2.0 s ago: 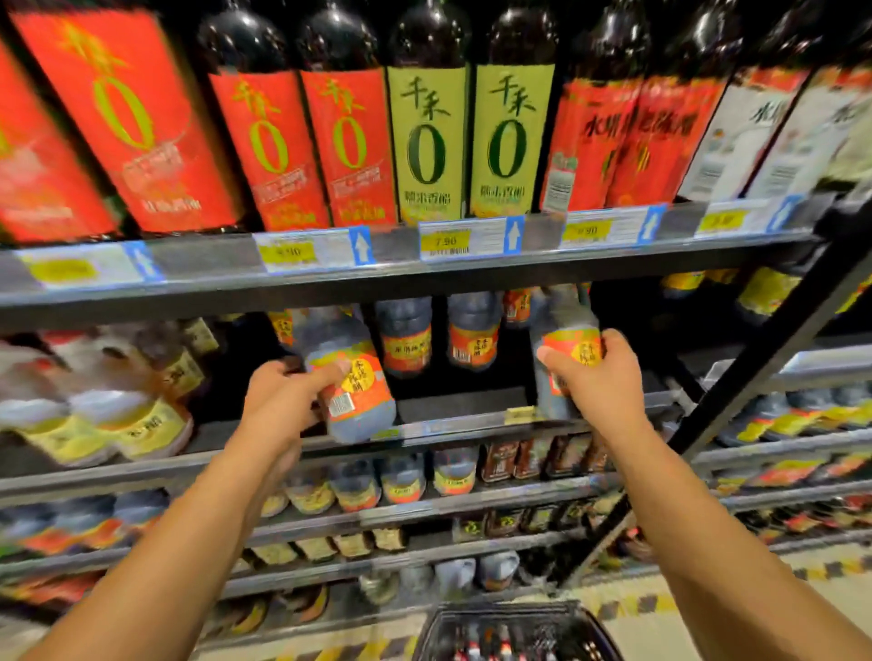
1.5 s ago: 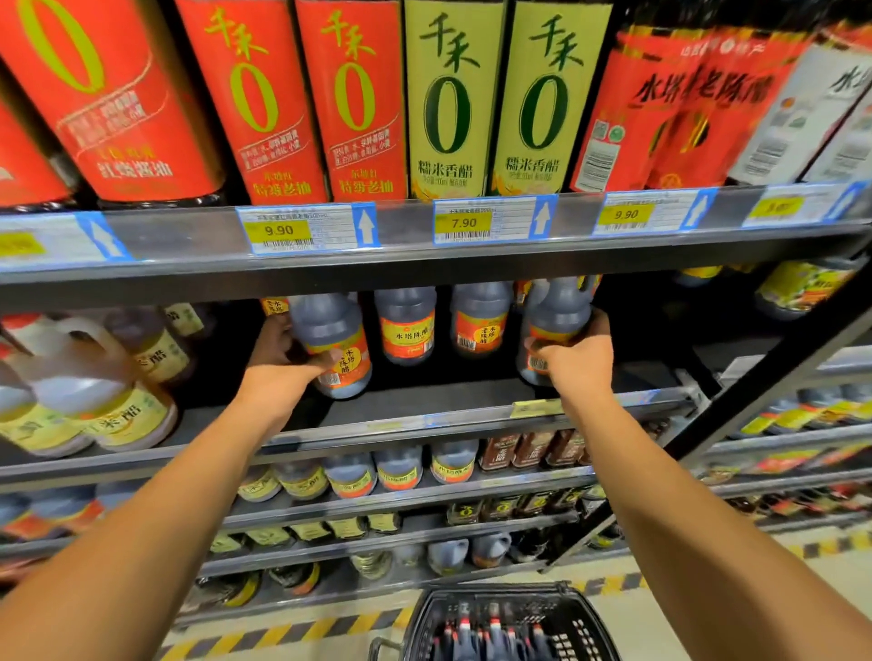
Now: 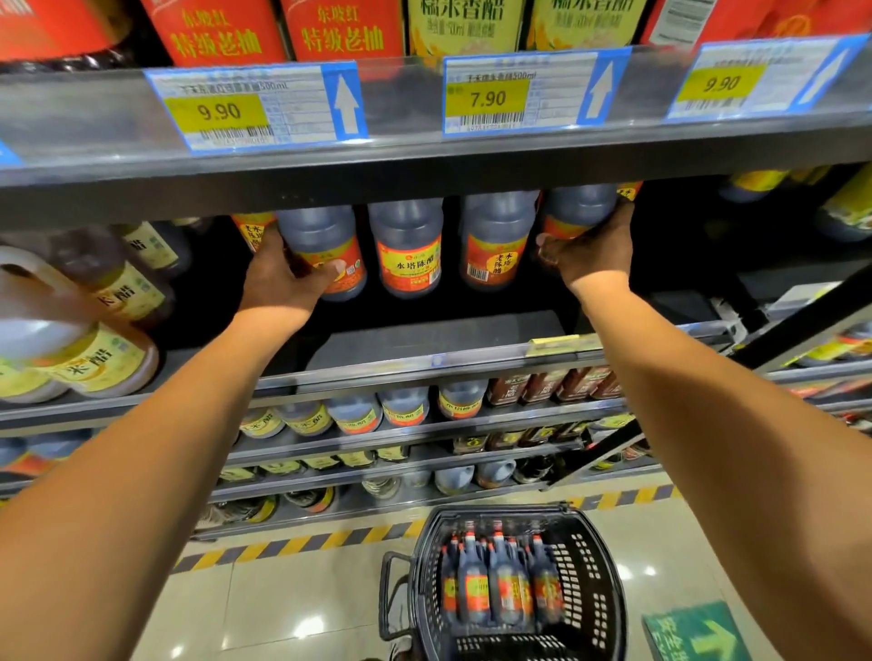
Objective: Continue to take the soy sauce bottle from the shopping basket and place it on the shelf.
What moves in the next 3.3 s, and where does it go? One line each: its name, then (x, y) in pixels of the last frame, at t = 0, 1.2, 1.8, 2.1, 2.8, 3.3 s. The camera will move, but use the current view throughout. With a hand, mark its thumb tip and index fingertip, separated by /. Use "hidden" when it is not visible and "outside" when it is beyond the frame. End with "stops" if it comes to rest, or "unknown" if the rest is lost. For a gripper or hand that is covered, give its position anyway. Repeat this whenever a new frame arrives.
dark soy sauce jug with red cap: (473, 581) (473, 581) (473, 573) (481, 577) (542, 523) (493, 433)
dark soy sauce jug with red cap: (505, 581) (505, 581) (505, 570) (519, 578) (630, 543) (704, 449)
left hand: (341, 265)/(302, 226) (484, 589)/(474, 594) (489, 584)/(467, 585) (492, 593)/(471, 579) (559, 564)/(534, 507) (526, 488)/(486, 416)
right hand: (538, 231)/(590, 200) (522, 610)/(538, 607) (492, 588)/(509, 586) (506, 593)/(522, 588) (588, 574)/(633, 550) (657, 487)/(728, 439)

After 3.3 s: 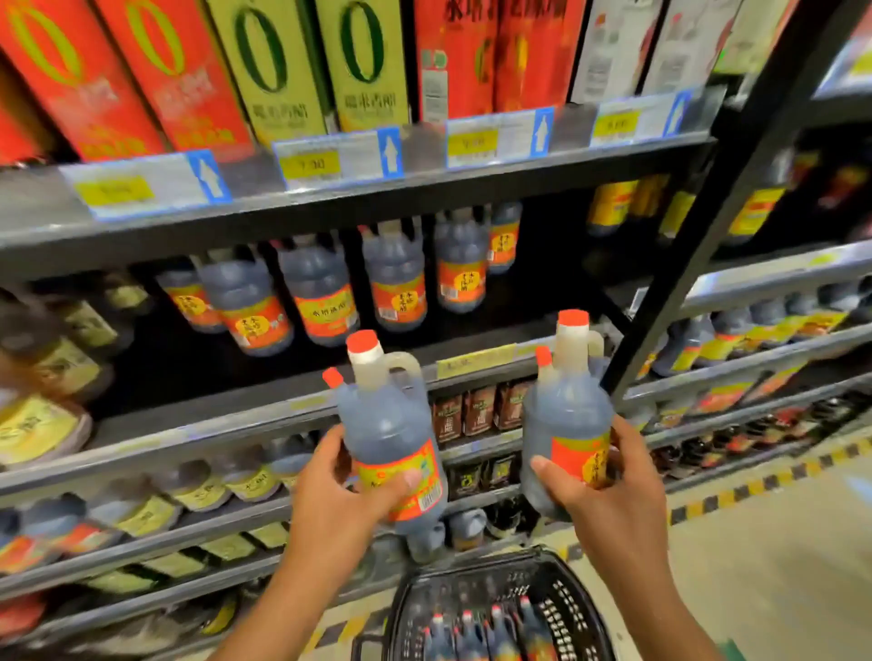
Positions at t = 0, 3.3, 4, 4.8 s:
dark soy sauce jug with red cap: (568, 423) (517, 262) stops
left hand: (419, 479)/(384, 423) (375, 496)/(373, 470) outside outside
right hand: (535, 462)/(584, 410) (593, 485)/(629, 451) outside outside/(547, 652)

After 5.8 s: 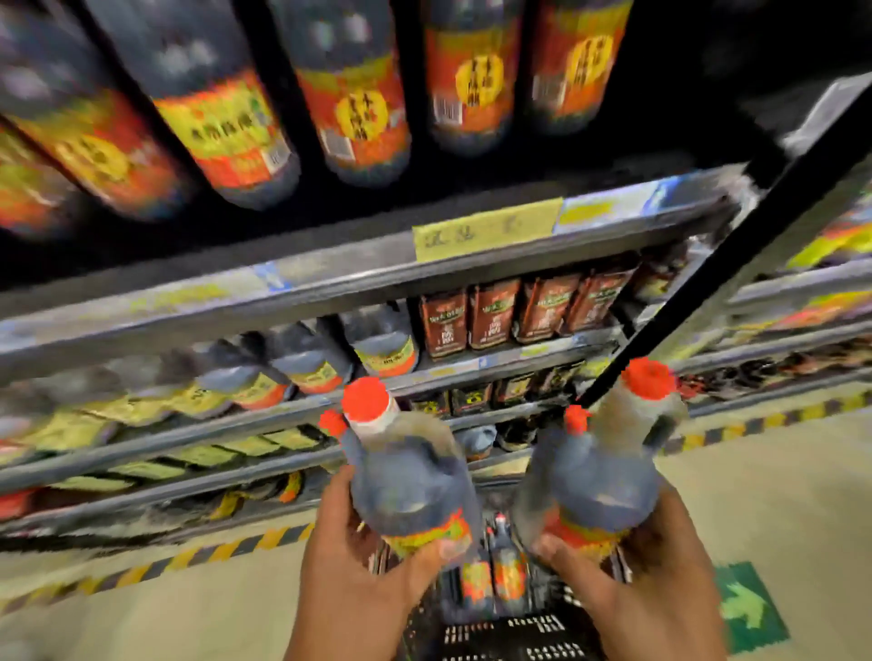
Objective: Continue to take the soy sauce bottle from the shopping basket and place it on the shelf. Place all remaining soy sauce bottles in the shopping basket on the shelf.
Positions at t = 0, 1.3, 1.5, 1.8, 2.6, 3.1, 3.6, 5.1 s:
dark soy sauce jug with red cap: (409, 488) (182, 131) (191, 131) (177, 121) hidden hidden hidden (162, 131)
dark soy sauce jug with red cap: (599, 477) (305, 50) (308, 61) (316, 57) hidden hidden hidden (337, 97)
dark soy sauce jug with red cap: (474, 575) (474, 575) (474, 575) (474, 575) (474, 575) (476, 556) (476, 559) (18, 433)
dark soy sauce jug with red cap: (508, 566) (508, 566) (508, 566) (508, 566) (508, 566) (508, 550) (522, 563) (627, 342)
left hand: (489, 589)/(398, 476) (251, 193)/(171, 151) (260, 196)/(177, 159) (264, 194)/(172, 178) (505, 617)/(477, 567) (481, 585)/(466, 576) (497, 574)/(469, 567) (162, 507)/(4, 450)
right hand: (539, 567)/(581, 485) (319, 178)/(386, 120) (328, 195)/(382, 134) (325, 192)/(385, 133) (548, 608)/(569, 560) (490, 579)/(522, 565) (503, 590)/(523, 581) (546, 477)/(620, 362)

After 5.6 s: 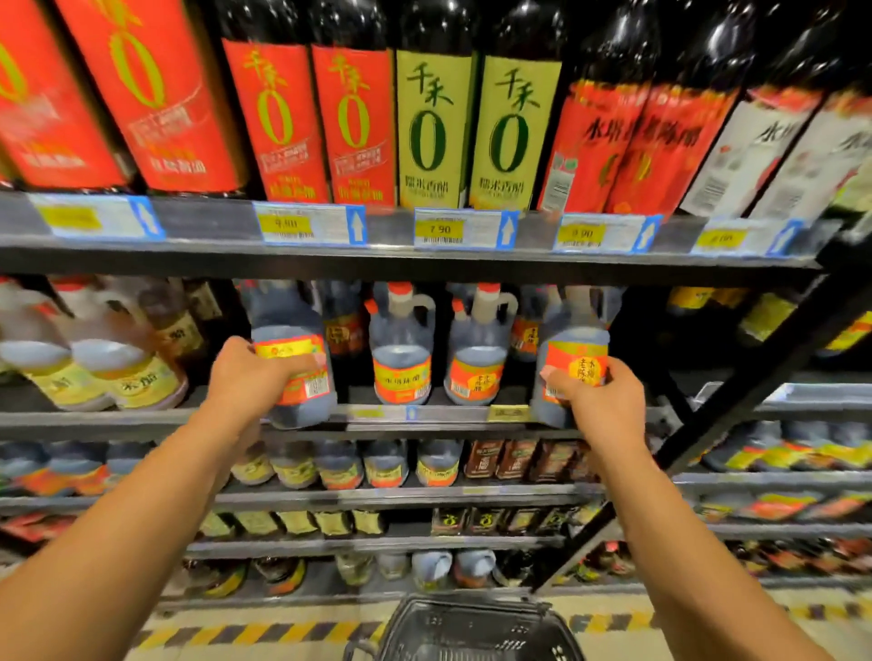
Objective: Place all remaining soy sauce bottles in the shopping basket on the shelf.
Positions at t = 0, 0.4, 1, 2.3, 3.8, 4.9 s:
dark soy sauce jug with red cap: (401, 348) (401, 348) (401, 348) (395, 347) (480, 358) hidden
dark soy sauce jug with red cap: (290, 354) (307, 348) (317, 350) (317, 347) hidden hidden
dark soy sauce jug with red cap: (571, 357) (558, 346) (550, 352) stops
dark jug with yellow label: (847, 331) (847, 331) (847, 331) (847, 331) (847, 331) (818, 312)
left hand: (325, 355)/(285, 352) (334, 369)/(300, 343) (346, 382)/(313, 357) (347, 381)/(300, 362) (570, 413)/(528, 381) (814, 320)/(763, 299)
right hand: (545, 366)/(572, 364) (530, 361)/(567, 354) (521, 382)/(560, 363) (373, 381)/(412, 366) (702, 488)/(694, 445) (818, 330)/(826, 313)

